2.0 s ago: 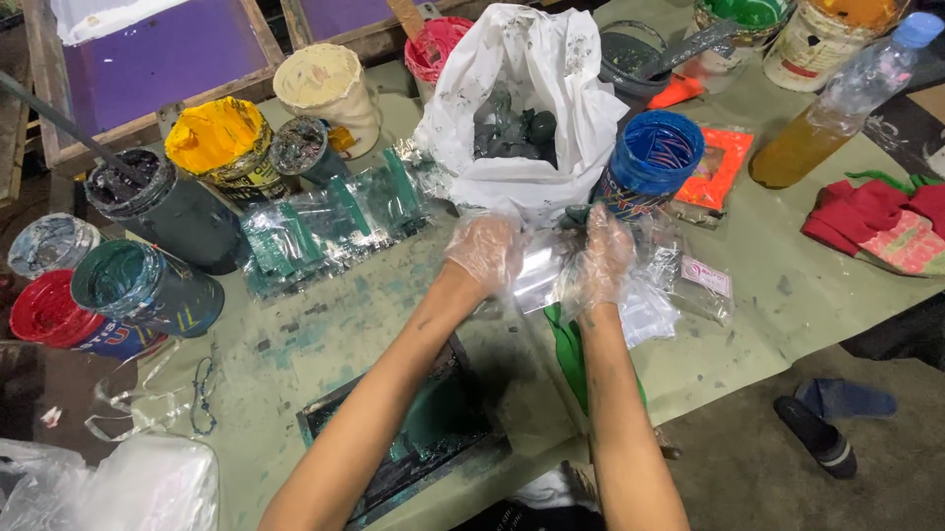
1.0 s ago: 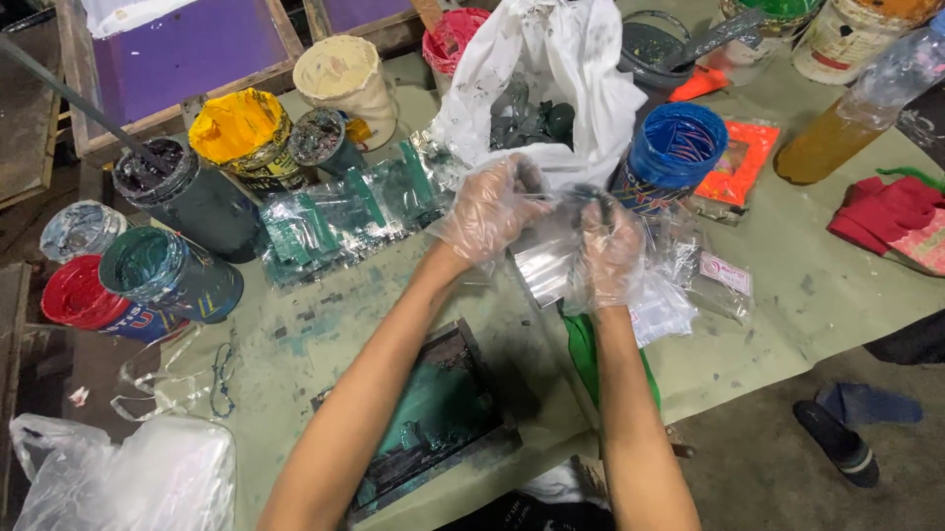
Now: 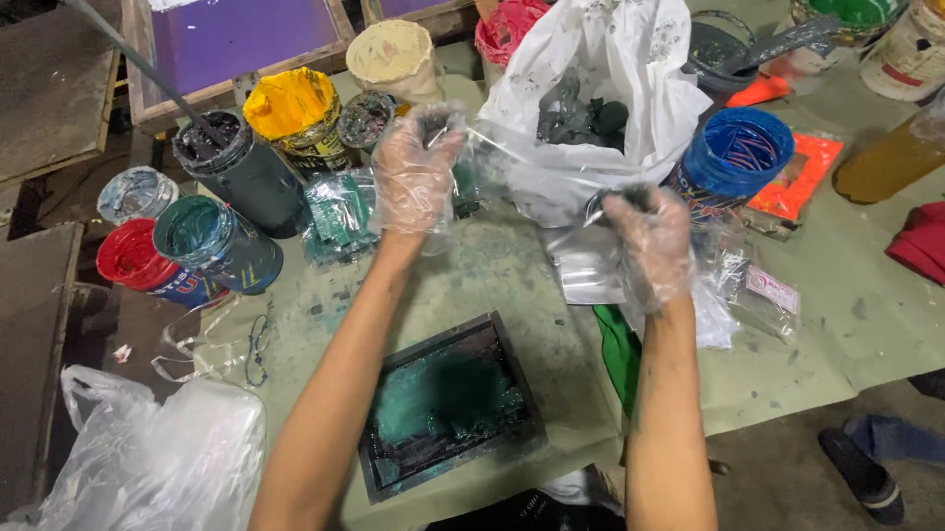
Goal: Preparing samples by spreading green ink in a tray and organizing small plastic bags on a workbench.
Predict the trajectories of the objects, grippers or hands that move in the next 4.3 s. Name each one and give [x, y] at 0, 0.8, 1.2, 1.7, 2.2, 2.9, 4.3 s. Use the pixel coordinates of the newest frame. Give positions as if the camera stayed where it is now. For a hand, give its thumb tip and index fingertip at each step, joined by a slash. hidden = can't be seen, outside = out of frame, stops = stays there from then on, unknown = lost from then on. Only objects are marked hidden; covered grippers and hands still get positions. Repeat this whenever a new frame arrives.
strip of clear plastic bags: [529, 174] [322, 245] [328, 249] [293, 283] [354, 281] [368, 299] [374, 302]
small ink-stained squeegee: [623, 201] [386, 179] [374, 194] [352, 235] [443, 219] [467, 230] hidden
left hand: [473, 132]/[457, 110] [304, 227]/[275, 181] [337, 239]/[321, 218] [281, 232]/[278, 228] [325, 260]/[290, 237] [310, 320]/[308, 316] [332, 314]/[317, 327]
right hand: [581, 204]/[591, 199] [356, 208]/[369, 195] [359, 207]/[375, 209] [346, 276]/[350, 249] [453, 254]/[449, 246] [484, 257]/[480, 248] [480, 235]/[487, 215]

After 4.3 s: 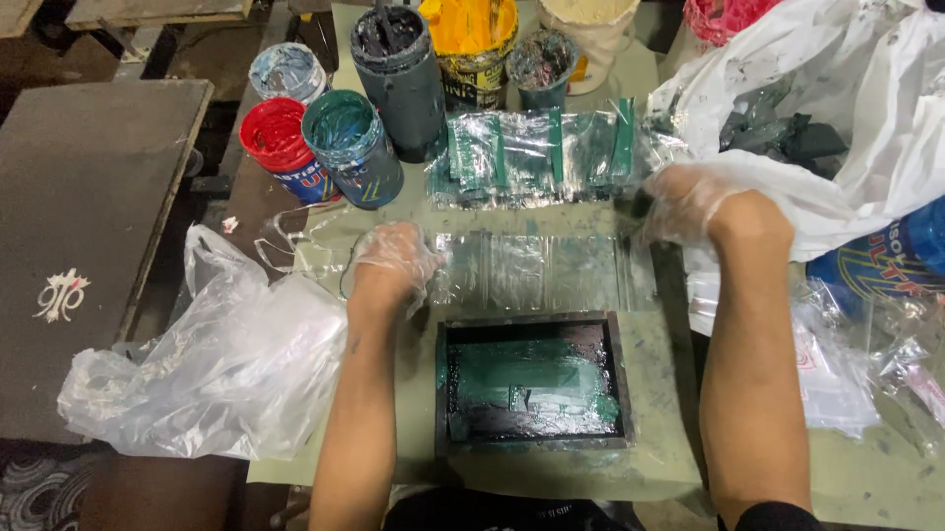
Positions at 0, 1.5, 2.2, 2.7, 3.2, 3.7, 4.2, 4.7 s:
small ink-stained squeegee: hidden hidden hidden [567, 144] [571, 141] [590, 112] hidden hidden
left hand: [448, 259]/[426, 267] [388, 180]/[383, 206] [443, 189]/[437, 186] [483, 202]/[505, 150] [487, 175]/[502, 158] [523, 153]/[511, 133] [502, 132]/[489, 134] [483, 148]/[477, 142]
right hand: [644, 233]/[651, 213] [500, 325]/[515, 319] [513, 334]/[517, 310] [580, 206]/[559, 159] [575, 177]/[564, 156] [563, 138]/[574, 125] [538, 109]/[561, 97] [558, 121]/[575, 91]

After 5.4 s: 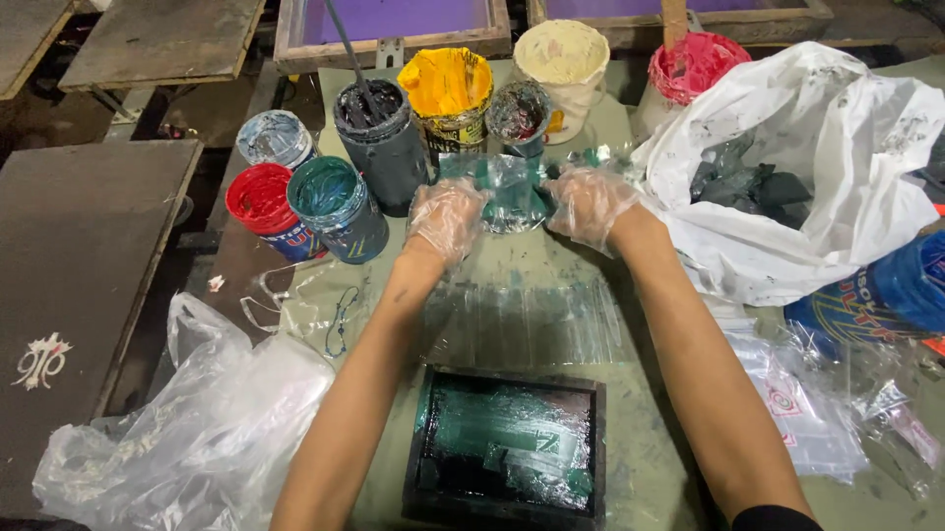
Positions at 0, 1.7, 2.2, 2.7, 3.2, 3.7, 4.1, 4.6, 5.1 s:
small ink-stained squeegee: hidden hidden hidden [531, 98] [543, 108] [554, 168] [550, 202] [442, 161] [439, 161]
left hand: [480, 225]/[485, 206] [452, 110]/[457, 104] [455, 111]/[454, 82] [482, 102]/[492, 92] [465, 154]/[467, 136] [466, 221]/[465, 204] [464, 219]/[473, 197] [351, 74]/[309, 56] [382, 140]/[339, 121]
right hand: [553, 220]/[550, 197] [572, 87]/[597, 54] [553, 88]/[525, 91] [525, 138]/[518, 96] [535, 148]/[517, 106] [559, 197]/[561, 185] [564, 226]/[555, 190] [431, 205]/[435, 133] [384, 195]/[393, 138]

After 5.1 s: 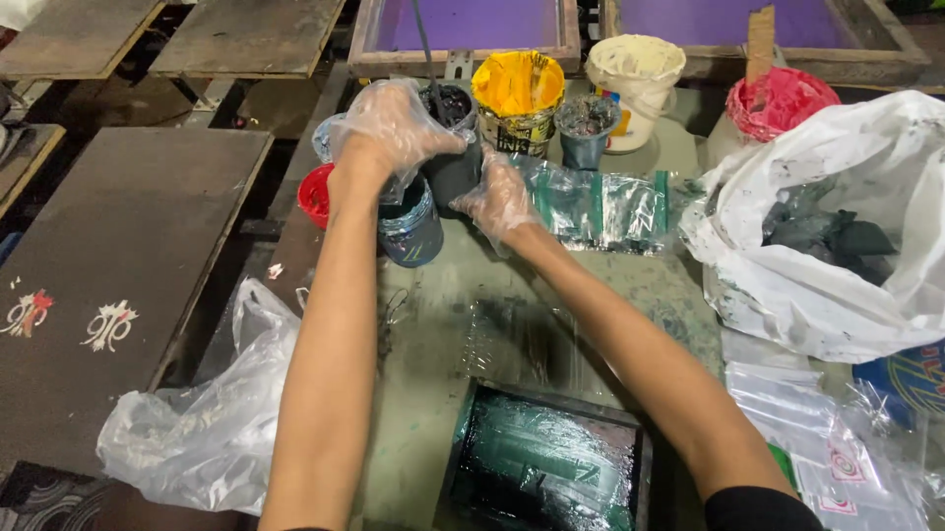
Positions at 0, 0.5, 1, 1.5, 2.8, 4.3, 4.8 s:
small black screen frame with green ink: [546, 465] [546, 465] [546, 465] [546, 465] [574, 389] [563, 295] [568, 299]
stack of green-printed plastic bags: [582, 208] [582, 208] [582, 208] [586, 220] [581, 245] stops
small ink-stained squeegee: [515, 177] [512, 176] [510, 175] hidden hidden [539, 272] [540, 264]
left hand: [462, 151]/[422, 130] [457, 135]/[418, 114] [444, 126]/[384, 113] [528, 224]/[494, 250] [433, 223]/[458, 239] [499, 267]/[484, 253] [503, 270]/[490, 253]
right hand: [451, 203]/[466, 149] [448, 189]/[461, 142] [497, 189]/[505, 195] [641, 194]/[641, 204] [595, 329]/[614, 338] [553, 279]/[543, 267] [550, 301]/[556, 284]

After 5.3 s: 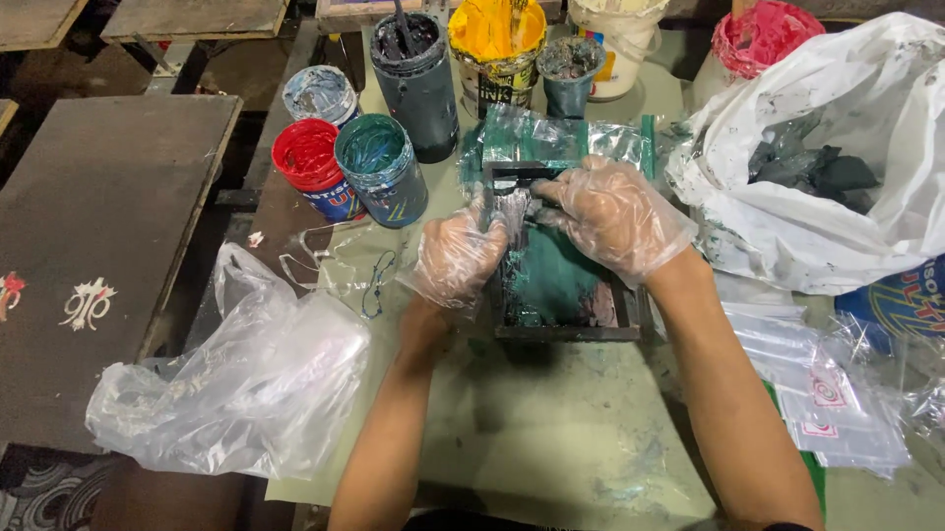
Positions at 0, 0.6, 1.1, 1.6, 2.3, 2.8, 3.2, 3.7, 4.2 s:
small black screen frame with green ink: [563, 251] [566, 254] [564, 264] [580, 292] [510, 182] [565, 248] [562, 250] [611, 232] [497, 279]
small ink-stained squeegee: [543, 199] [554, 208] [614, 166] [612, 188] [639, 139] [597, 159] [618, 152] [708, 107] [542, 188]
left hand: [492, 220]/[479, 207] [502, 220]/[489, 195] [510, 223]/[499, 202] [497, 198]/[489, 196] [457, 183]/[376, 180] [509, 217]/[466, 162] [497, 211]/[457, 162] [559, 145]/[550, 115] [455, 229]/[455, 227]
right hand: [561, 223]/[550, 200] [554, 223]/[554, 206] [600, 179]/[608, 160] [576, 218]/[579, 200] [604, 134]/[618, 137] [579, 176]/[588, 161] [593, 158]/[606, 144] [693, 115]/[701, 84] [517, 192]/[529, 181]

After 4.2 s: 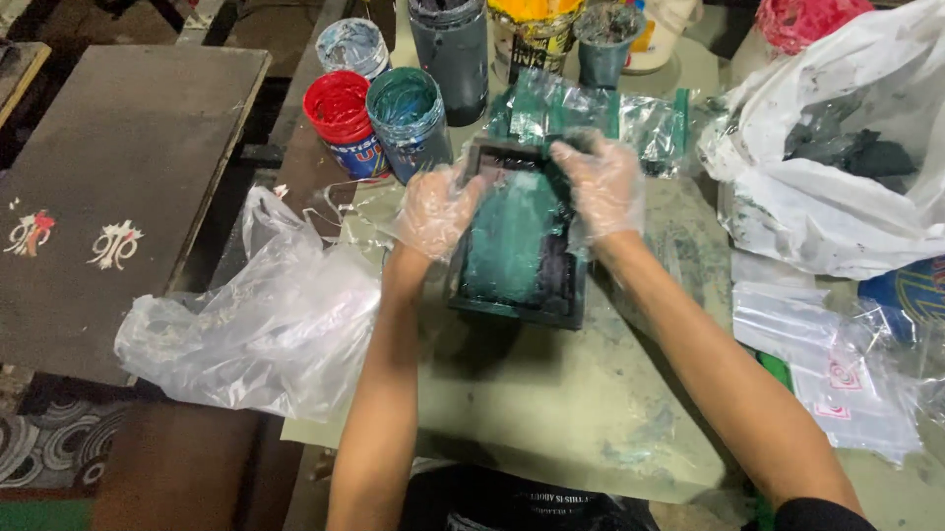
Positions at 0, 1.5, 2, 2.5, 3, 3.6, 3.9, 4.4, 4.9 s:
small black screen frame with green ink: [520, 233] [483, 254] stops
small ink-stained squeegee: [570, 148] [508, 190] [504, 196] [493, 198] [508, 196] [471, 220] [458, 281] [470, 213] [468, 264]
left hand: [477, 189]/[477, 188] [452, 207]/[440, 194] [451, 212]/[440, 198] [450, 211]/[442, 200] [447, 211]/[439, 199] [445, 211]/[435, 212] stops
right hand: [544, 150]/[557, 140] [499, 198]/[506, 185] [498, 206]/[503, 195] [489, 205]/[498, 207] [504, 198]/[508, 191] [479, 237]/[482, 234] [471, 264]/[474, 262] [474, 224]/[481, 225] [476, 273]/[487, 276]

